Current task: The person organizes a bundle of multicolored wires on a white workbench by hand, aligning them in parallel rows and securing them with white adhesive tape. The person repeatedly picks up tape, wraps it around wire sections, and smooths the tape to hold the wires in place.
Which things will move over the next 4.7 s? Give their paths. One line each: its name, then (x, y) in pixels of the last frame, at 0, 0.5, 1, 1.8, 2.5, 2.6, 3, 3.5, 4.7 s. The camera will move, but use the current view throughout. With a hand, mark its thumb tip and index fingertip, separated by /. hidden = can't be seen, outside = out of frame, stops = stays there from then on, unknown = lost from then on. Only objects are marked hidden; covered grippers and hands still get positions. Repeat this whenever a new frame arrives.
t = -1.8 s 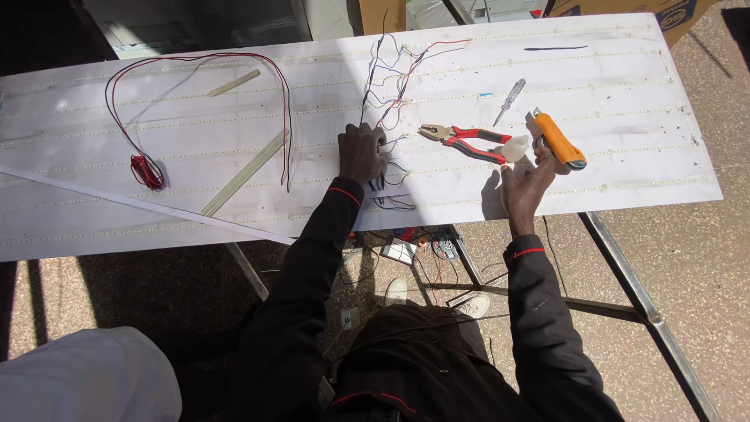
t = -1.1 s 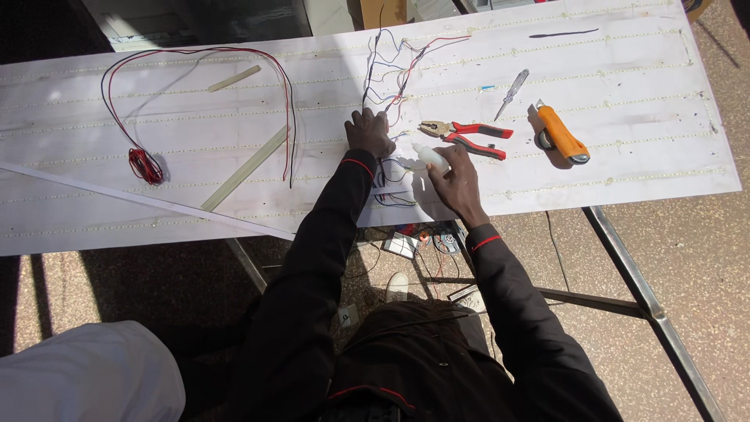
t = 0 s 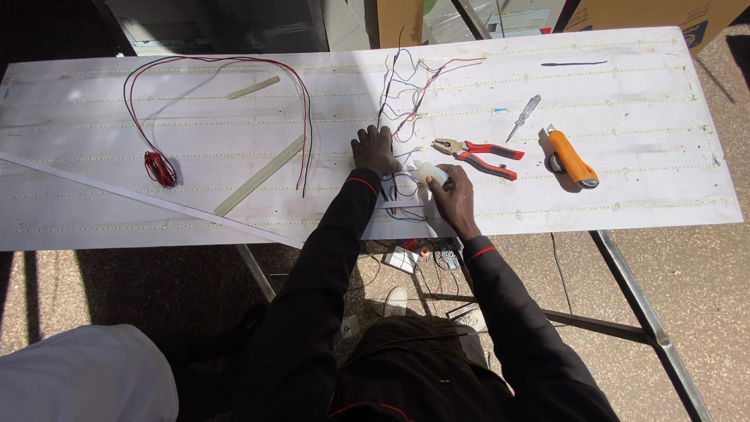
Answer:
small translucent glue bottle: (431, 175) (446, 173) (454, 175) (457, 168) stops
left hand: (396, 166)/(389, 145) (397, 165)/(393, 161) (394, 160)/(394, 158) (394, 164)/(390, 142) (398, 163)/(384, 141) (400, 165)/(388, 145) (400, 168)/(390, 147) (398, 167)/(390, 155) (397, 171)/(392, 161)
right hand: (427, 177)/(436, 170) (443, 180)/(453, 173) (451, 181)/(469, 161) (449, 175)/(462, 163) (415, 169)/(413, 164) (404, 143)/(408, 142) (389, 130)/(388, 126) stops

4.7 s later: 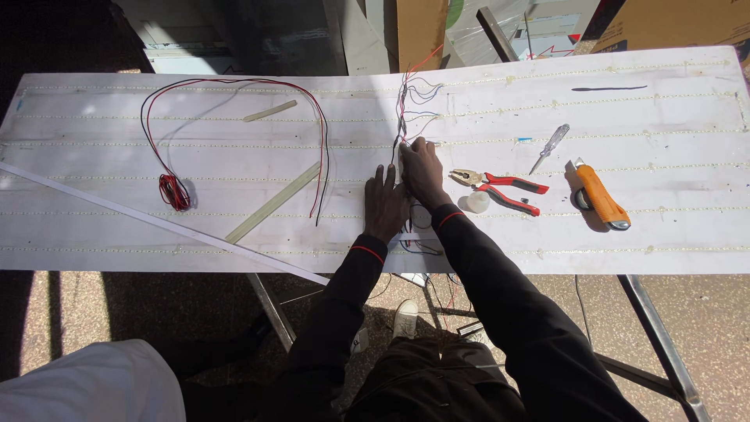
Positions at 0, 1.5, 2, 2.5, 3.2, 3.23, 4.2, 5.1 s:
bundle of multicolored wires: (404, 141) (404, 135) (403, 132) (402, 132) (404, 135) (404, 136) (402, 134) (406, 168)
left hand: (412, 197)/(407, 186) (390, 141)/(397, 141) (400, 136)/(400, 139) (396, 141)/(395, 141) (396, 142)/(394, 142) (396, 142)/(394, 142) (395, 168)/(392, 138) (280, 279)/(299, 260)
right hand: (404, 159)/(400, 150) (392, 166)/(401, 146) (391, 166)/(400, 145) (394, 168)/(400, 146) (396, 171)/(396, 160) (396, 171)/(396, 160) (399, 167)/(406, 153) (326, 273)/(332, 279)

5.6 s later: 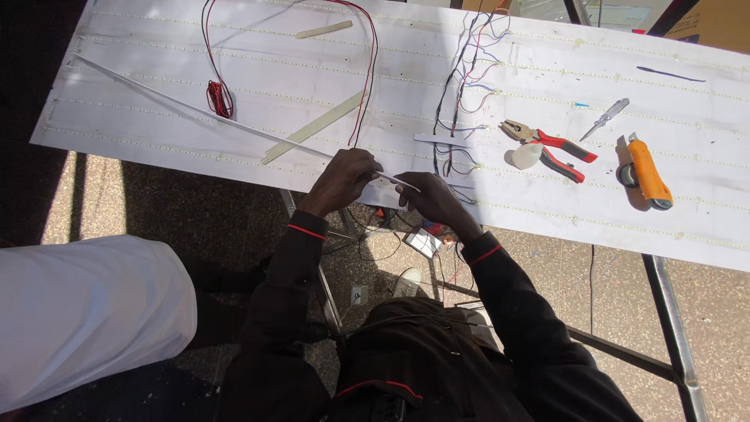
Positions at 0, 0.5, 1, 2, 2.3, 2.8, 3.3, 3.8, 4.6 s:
long white tape strip: (240, 127) (277, 127) (279, 127) (289, 135) (298, 143) (289, 135) (302, 135) (279, 126) (279, 126)
short white tape piece: hidden hidden hidden hidden (529, 173) (461, 164) (488, 155) (461, 162) (463, 122)
left hand: (381, 175)/(380, 173) (434, 165)/(441, 162) (428, 166)/(426, 162) (438, 144)/(433, 152) (447, 158)/(444, 162) (405, 137)/(409, 129) (458, 147)/(458, 145) (456, 153)/(454, 151) (431, 115)/(436, 112)
right hand: (396, 186)/(390, 183) (449, 172)/(448, 165) (430, 172)/(428, 176) (438, 152)/(444, 152) (452, 161)/(462, 158) (466, 171)/(460, 158) (490, 167)/(488, 143) (467, 175)/(460, 161) (492, 135)/(482, 120)

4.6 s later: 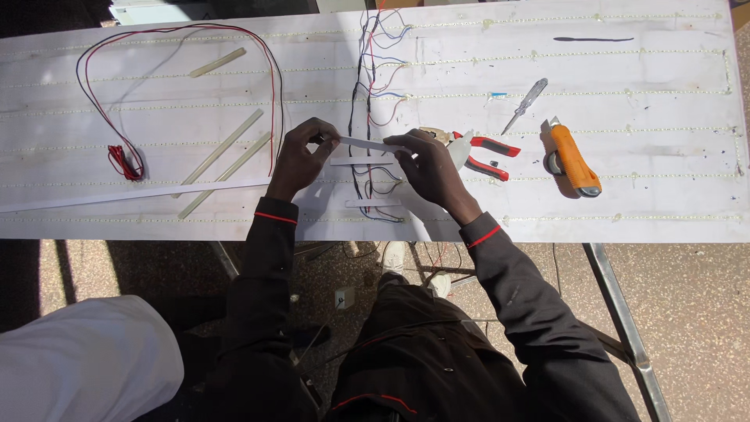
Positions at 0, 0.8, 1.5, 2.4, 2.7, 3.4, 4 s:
small translucent glue bottle: (459, 150) (459, 150) (459, 150) (451, 152) (454, 149) (438, 149) (403, 100)
short white tape piece: (368, 144) (359, 113) (365, 115) (358, 113) (365, 115) (354, 109) (355, 112)
left hand: (335, 140)/(339, 137) (352, 115)/(345, 109) (354, 119)/(352, 116) (381, 136)/(383, 120) (378, 137)/(384, 121) (382, 123)/(383, 114) (377, 126)/(385, 116)
right hand: (399, 155)/(385, 141) (394, 119)/(375, 114) (392, 113)/(371, 104) (435, 136)/(431, 128) (392, 133)/(385, 118) (426, 153)/(440, 140) (400, 96)/(408, 96)

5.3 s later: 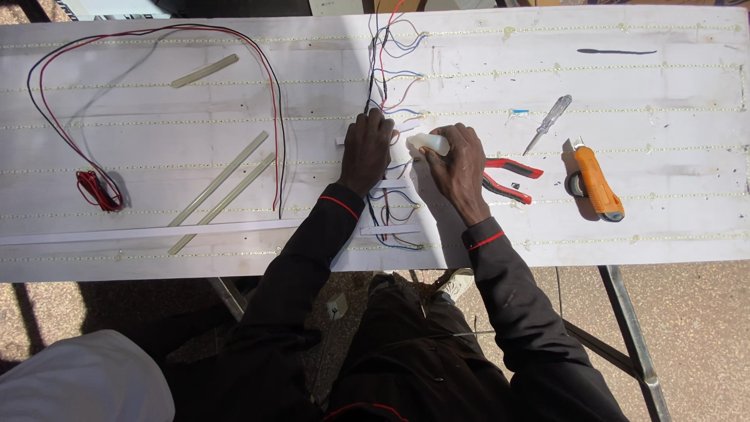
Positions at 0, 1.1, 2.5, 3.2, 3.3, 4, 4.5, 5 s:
small translucent glue bottle: (429, 143) (360, 142) (482, 124) stops
short white tape piece: (363, 140) (322, 109) (392, 138) (379, 138) stops
left hand: (394, 132)/(389, 127) (316, 114)/(319, 112) (384, 140)/(384, 137) (342, 130)/(355, 118) (337, 137)/(350, 123) (345, 157)/(358, 136) (355, 161)/(373, 142) (368, 166)/(386, 143)
right hand: (419, 146)/(433, 138) (352, 144)/(363, 134) (482, 147)/(519, 101) (414, 141)/(411, 137) (412, 141)/(410, 138) (416, 135)/(412, 133) (414, 136)/(411, 134) (416, 156)/(406, 144)

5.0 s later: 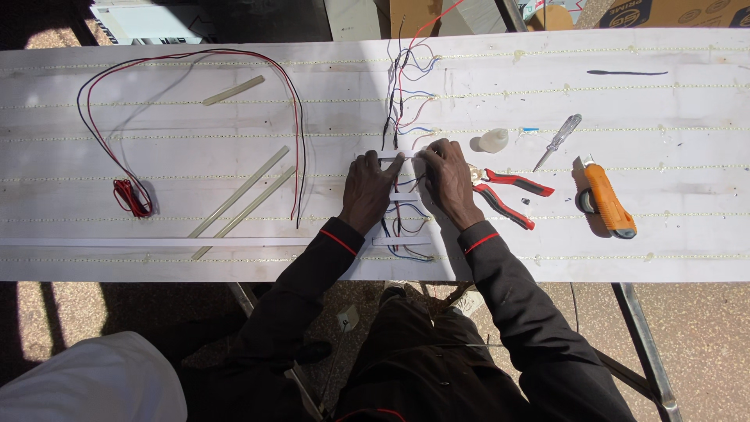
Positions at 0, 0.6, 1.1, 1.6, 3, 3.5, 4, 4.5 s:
left hand: (383, 181)/(401, 159) (394, 172)/(410, 158) (396, 171)/(411, 157) (398, 171)/(422, 155) (407, 176)/(417, 164) stops
right hand: (429, 171)/(420, 160) (431, 170)/(417, 166) (435, 171)/(425, 164) (430, 176)/(424, 169) (409, 136)/(406, 127) (405, 134)/(402, 129) (408, 115)/(407, 112) (411, 131)/(403, 126)

